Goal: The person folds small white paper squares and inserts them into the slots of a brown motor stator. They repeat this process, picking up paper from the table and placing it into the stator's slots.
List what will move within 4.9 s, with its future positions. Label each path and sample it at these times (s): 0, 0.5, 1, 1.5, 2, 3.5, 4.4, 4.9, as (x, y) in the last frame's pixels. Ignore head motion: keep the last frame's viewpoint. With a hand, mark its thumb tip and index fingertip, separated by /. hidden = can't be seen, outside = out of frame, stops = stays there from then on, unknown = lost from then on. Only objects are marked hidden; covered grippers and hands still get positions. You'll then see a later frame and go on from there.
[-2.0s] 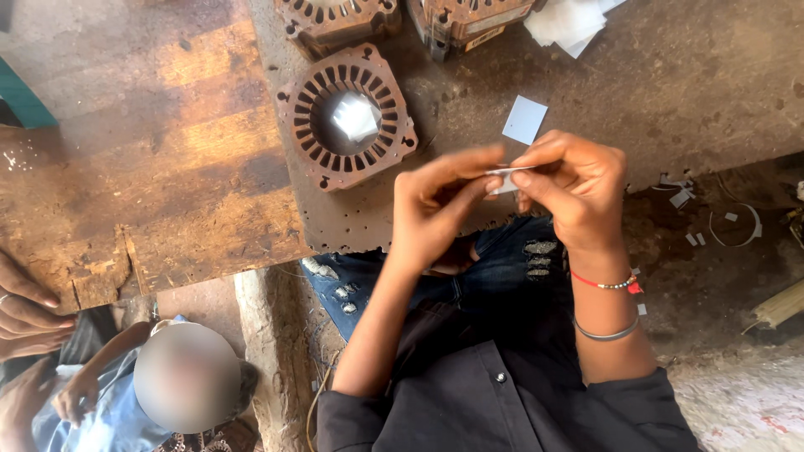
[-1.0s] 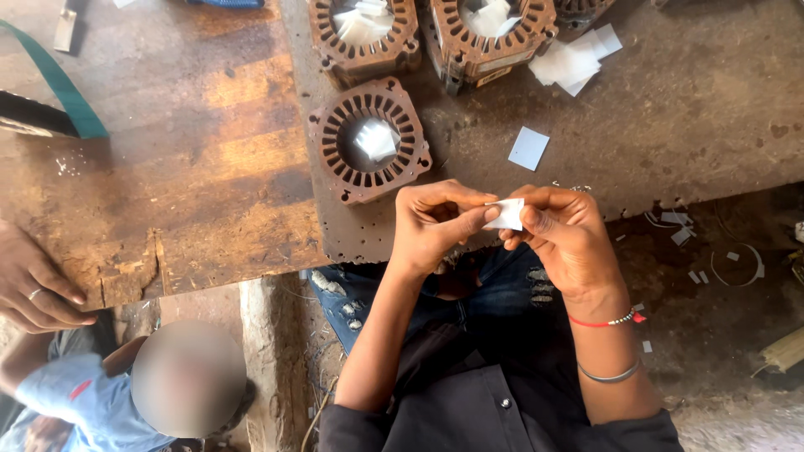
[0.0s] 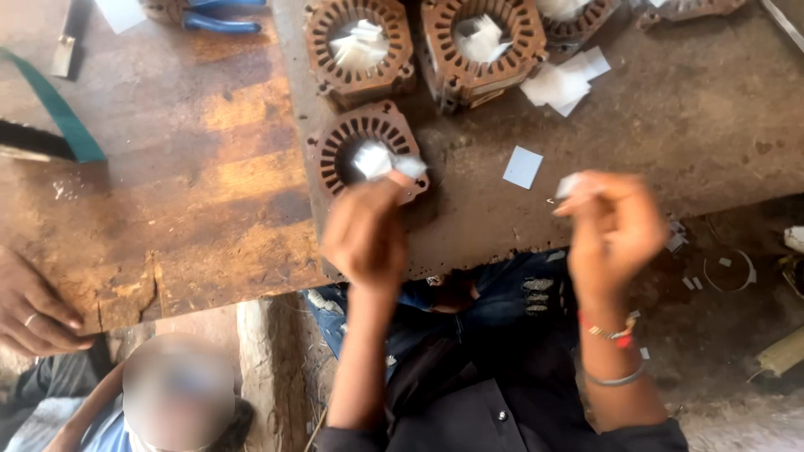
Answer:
folded white paper template: (569, 187) (592, 188) (588, 187) (573, 197) (503, 218) (503, 244) (492, 251) (495, 251)
white paper square: (408, 167) (392, 173) hidden hidden hidden hidden hidden hidden
white paper square: (523, 167) (523, 167) (534, 192) (501, 222) (490, 219) (497, 247) (485, 252) (489, 256)
left hand: (385, 184)/(398, 172) (392, 173)/(387, 164) (529, 253)/(513, 195) (510, 284)/(503, 239) (480, 227)/(477, 204) (481, 246)/(484, 232) (474, 253)/(472, 241) (485, 254)/(484, 241)
right hand: (584, 184)/(581, 182) (597, 185)/(600, 184) (592, 182)/(593, 171) (578, 190)/(580, 179) (518, 224)/(522, 220) (508, 242)/(504, 229) (514, 237)/(497, 243) (498, 232)/(496, 244)

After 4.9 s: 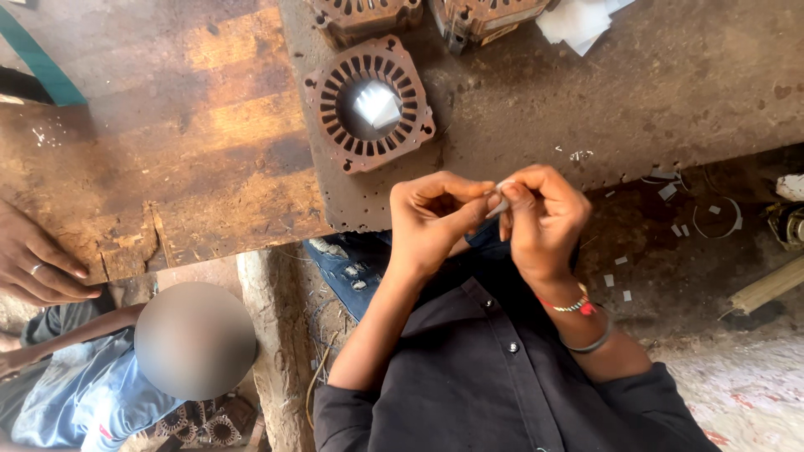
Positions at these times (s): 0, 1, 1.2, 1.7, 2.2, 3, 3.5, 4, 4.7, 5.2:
folded white paper template: (501, 197) (620, 106) (621, 115) (621, 116) (623, 121) (518, 146) (519, 151) (518, 159) (516, 177) (502, 162)
white paper square: (498, 203) (377, 109) stops
white paper square: hidden hidden (571, 30) (556, 71) (513, 155) (509, 154) (513, 155) (513, 161) (511, 179) (498, 165)
left hand: (491, 201)/(490, 187) (483, 133)/(519, 81) (559, 93)/(597, 20) (548, 132)/(551, 83) (512, 227)/(508, 171) (491, 154)/(507, 133) (496, 154)/(501, 136) (496, 164)/(506, 146) (499, 185)/(507, 154) (489, 174)/(492, 150)
right hand: (505, 177)/(502, 190) (625, 111)/(635, 110) (624, 118)/(638, 115) (625, 119)/(636, 118) (630, 121)/(635, 125) (518, 154)/(526, 145) (525, 149)/(531, 136) (530, 149)/(531, 138) (525, 162)/(531, 167) (511, 147)/(516, 147)

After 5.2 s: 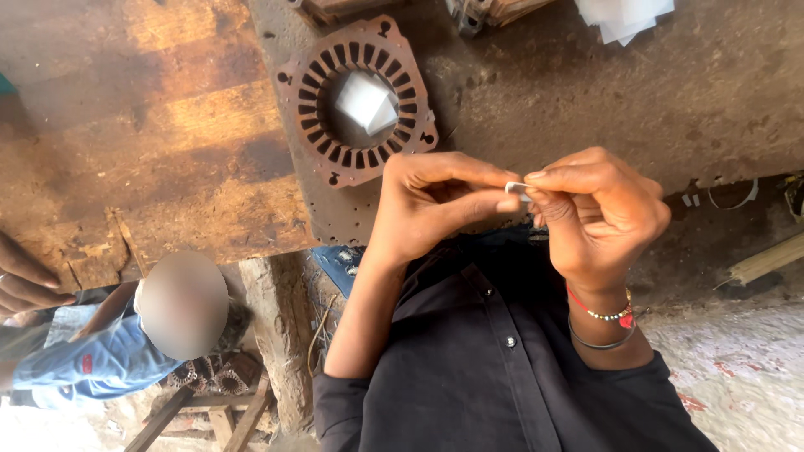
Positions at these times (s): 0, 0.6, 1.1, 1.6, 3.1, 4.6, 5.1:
folded white paper template: (520, 191) (520, 211) (516, 194) (621, 118) (590, 96) (546, 196) (550, 212)
white paper square: (515, 191) (515, 210) (510, 196) (360, 106) stops
white paper square: hidden hidden hidden hidden (547, 127) (540, 197) (544, 213)
left hand: (505, 203)/(510, 175) (495, 212)/(491, 203) (497, 200)/(495, 173) (327, 120)/(345, 107) (551, 222)/(537, 149) (525, 198)/(530, 174) (523, 215)/(532, 188)
right hand: (533, 173)/(540, 174) (554, 198)/(528, 194) (527, 194)/(528, 189) (626, 123)/(636, 118) (597, 90)/(601, 85) (564, 186)/(570, 182) (570, 203)/(576, 201)

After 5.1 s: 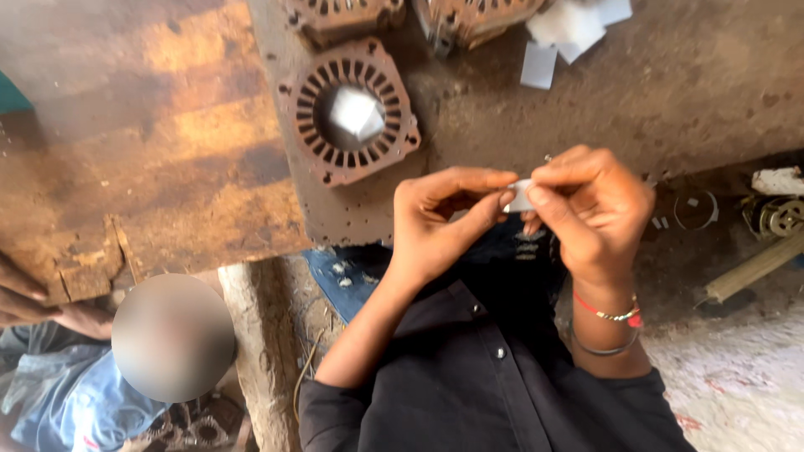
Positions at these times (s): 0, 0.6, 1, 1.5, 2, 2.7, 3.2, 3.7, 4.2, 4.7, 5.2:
folded white paper template: (523, 196) (525, 201) (521, 203) (514, 204) (507, 199) (500, 211) (491, 176) (591, 110) (600, 112) (569, 157) (499, 172)
white paper square: (518, 197) (518, 204) (514, 206) (508, 205) (500, 200) (492, 213) (484, 179) (360, 102) stops
white paper square: (538, 65) (538, 65) (538, 65) (538, 65) (538, 65) (538, 65) (538, 65) (538, 65) (544, 48) (484, 200) (490, 176)
left hand: (501, 201)/(507, 178) (500, 211)/(502, 185) (495, 208)/(497, 185) (501, 215)/(508, 189) (487, 198)/(486, 187) (482, 212)/(478, 202) (477, 180)/(473, 168) (345, 132)/(362, 110) (538, 125)/(550, 62) (445, 213)/(474, 189) (475, 181)/(472, 154)
right hand: (538, 186)/(543, 184) (534, 191)/(534, 186) (524, 195)/(527, 188) (522, 190)/(529, 195) (544, 191)/(512, 186) (524, 197)/(508, 196) (493, 190)/(493, 165) (600, 115)/(605, 111) (612, 118)/(619, 114) (583, 153)/(589, 145) (502, 177)/(496, 153)

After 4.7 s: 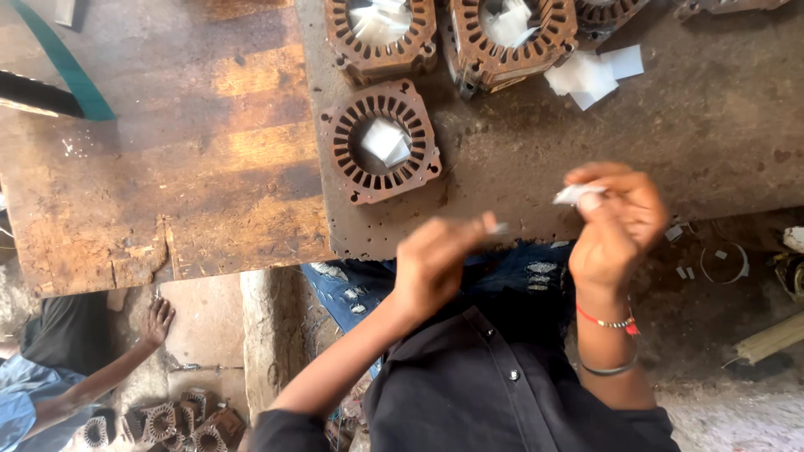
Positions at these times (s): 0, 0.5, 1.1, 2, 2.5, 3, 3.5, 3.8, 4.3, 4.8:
folded white paper template: (578, 195) (511, 205) (521, 226) (508, 232) (516, 238) (505, 229) (615, 151) (627, 157) (636, 164) (598, 189)
white paper square: (496, 230) (502, 208) (513, 228) (503, 234) (511, 239) (500, 230) (383, 131) stops
white paper square: hidden hidden hidden hidden hidden hidden hidden hidden (571, 109) (512, 231)
left hand: (459, 239)/(487, 219) (488, 212)/(487, 187) (493, 230)/(499, 211) (493, 233)/(490, 219) (490, 240)/(486, 226) (483, 236)/(479, 229) (365, 147)/(374, 133) (396, 142)/(426, 114) (548, 163)/(563, 131) (497, 251)/(518, 234)
right hand: (592, 192)/(598, 185) (513, 210)/(509, 187) (529, 230)/(531, 191) (518, 227)/(512, 223) (544, 232)/(514, 230) (502, 246)/(504, 220) (620, 152)/(625, 150) (629, 163)/(637, 160) (638, 170)/(648, 163) (603, 191)/(612, 186)

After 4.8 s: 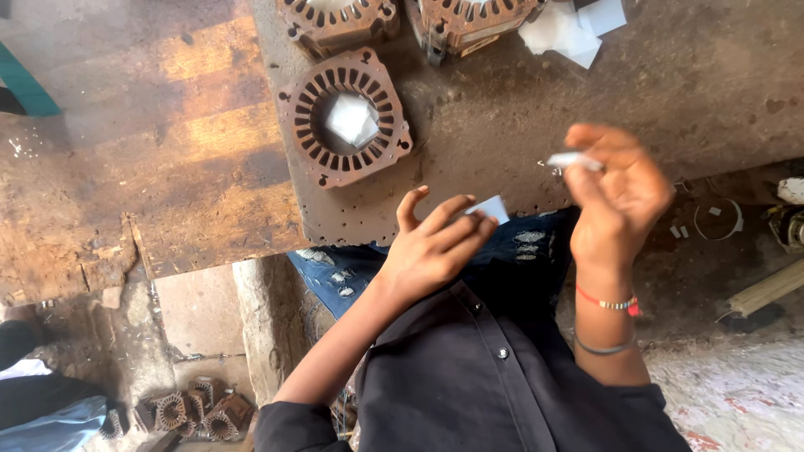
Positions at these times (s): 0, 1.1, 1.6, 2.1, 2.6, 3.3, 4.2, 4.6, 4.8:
folded white paper template: (573, 161) (495, 212) (492, 218) (490, 222) (489, 234) (488, 242) (471, 212) (610, 110) (664, 94)
white paper square: (490, 211) (490, 213) (488, 219) (485, 223) (484, 237) (482, 242) (467, 214) (349, 114) (348, 105)
left hand: (476, 232)/(495, 213) (477, 219)/(481, 194) (473, 222)/(478, 200) (470, 230)/(473, 207) (468, 241)/(475, 208) (470, 241)/(467, 229) (457, 218)/(453, 208) (337, 133)/(351, 130) (319, 141)/(346, 118)
right hand: (578, 163)/(586, 156) (504, 206)/(504, 190) (500, 210)/(502, 204) (501, 214)/(500, 207) (496, 222)/(501, 218) (511, 237)/(491, 233) (478, 230)/(476, 207) (613, 112)/(616, 110) (659, 99)/(666, 105)

